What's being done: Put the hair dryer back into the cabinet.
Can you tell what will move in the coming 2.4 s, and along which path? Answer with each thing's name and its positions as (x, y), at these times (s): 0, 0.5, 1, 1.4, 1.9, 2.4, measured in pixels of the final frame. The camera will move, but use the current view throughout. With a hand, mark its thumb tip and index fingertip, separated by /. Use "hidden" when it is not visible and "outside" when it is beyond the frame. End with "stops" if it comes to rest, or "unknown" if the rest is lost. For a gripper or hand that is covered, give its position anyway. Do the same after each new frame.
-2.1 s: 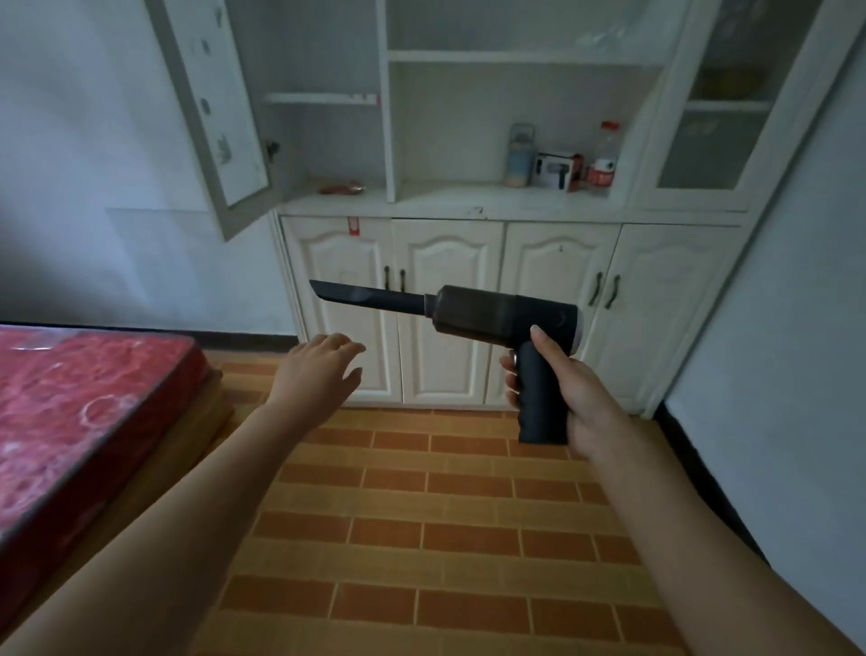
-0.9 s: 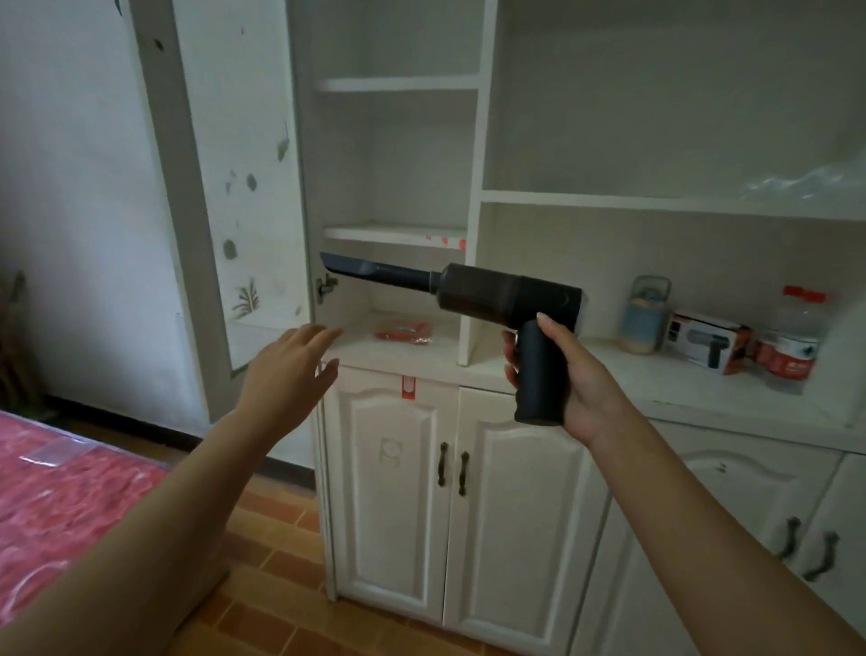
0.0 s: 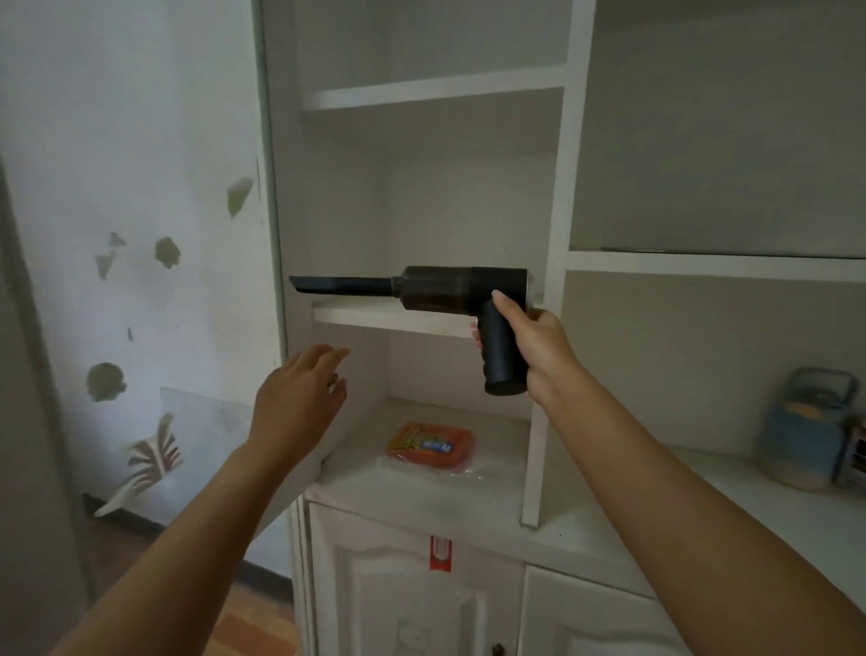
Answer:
black handheld vacuum-style dryer with nozzle: (461, 289) (448, 247) (455, 269) (453, 282) (457, 288) (458, 288)
left hand: (344, 379)/(345, 346) (360, 328)/(359, 300) (368, 312)/(369, 290) (375, 305)/(375, 284) stops
right hand: (491, 295)/(488, 311) (468, 242)/(481, 257) (473, 261)/(496, 268) (470, 270)/(491, 277) (479, 281)/(486, 293) (476, 281)/(488, 286)

